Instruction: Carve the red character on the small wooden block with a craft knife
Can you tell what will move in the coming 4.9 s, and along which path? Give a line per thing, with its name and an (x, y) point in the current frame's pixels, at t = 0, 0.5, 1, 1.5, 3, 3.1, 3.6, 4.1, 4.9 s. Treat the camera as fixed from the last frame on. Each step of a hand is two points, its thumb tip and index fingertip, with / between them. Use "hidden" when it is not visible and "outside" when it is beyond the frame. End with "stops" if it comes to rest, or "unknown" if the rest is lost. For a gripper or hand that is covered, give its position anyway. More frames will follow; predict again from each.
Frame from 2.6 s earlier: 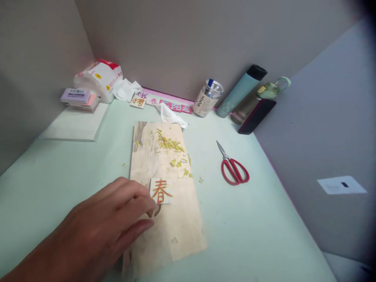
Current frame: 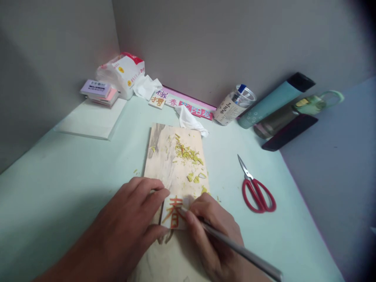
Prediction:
silver craft knife: (228, 242) (209, 251) (197, 255) (207, 249) (220, 217) (220, 219) (191, 253) (173, 225) (173, 225)
right hand: (191, 212)/(188, 226) (188, 216)/(182, 229) (182, 224)/(182, 239) (189, 218)/(188, 232) (184, 198)/(192, 219) (184, 199)/(191, 220) (177, 222)/(178, 240) (174, 236)/(167, 249) (174, 230)/(170, 252)

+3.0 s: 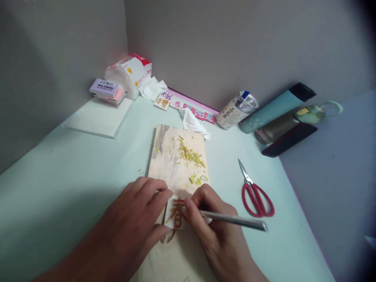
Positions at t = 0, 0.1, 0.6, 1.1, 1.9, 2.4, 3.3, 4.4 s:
silver craft knife: (224, 219) (224, 221) (194, 253) (177, 225) (177, 225) (176, 225) (208, 249) (224, 253)
right hand: (190, 199)/(196, 220) (189, 200)/(195, 221) (181, 222)/(181, 240) (179, 236)/(171, 249) (178, 230)/(174, 251) (173, 234)/(171, 259) (189, 219)/(192, 239) (188, 215)/(195, 235)

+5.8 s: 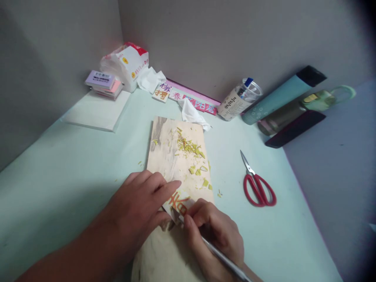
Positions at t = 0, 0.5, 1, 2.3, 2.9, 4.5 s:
small block with red character: (178, 205) (178, 204) (178, 203) (178, 203) (178, 203) (184, 242)
silver craft knife: (214, 250) (210, 251) (216, 248) (204, 249) (205, 250) (249, 268)
right hand: (187, 216)/(194, 238) (190, 215)/(192, 237) (186, 212)/(193, 232) (187, 217)/(189, 237) (191, 220)/(192, 243) (218, 241)/(220, 228)

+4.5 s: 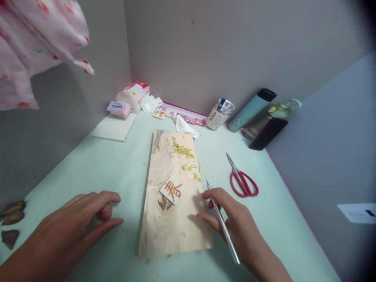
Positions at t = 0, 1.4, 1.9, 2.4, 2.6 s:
silver craft knife: (223, 223) (232, 266) (235, 279) outside hidden
wooden board: (175, 186) (175, 186) (173, 179) (167, 175) (165, 173)
right hand: (202, 209)/(203, 201) (214, 249)/(214, 230) (213, 253)/(217, 237) outside outside

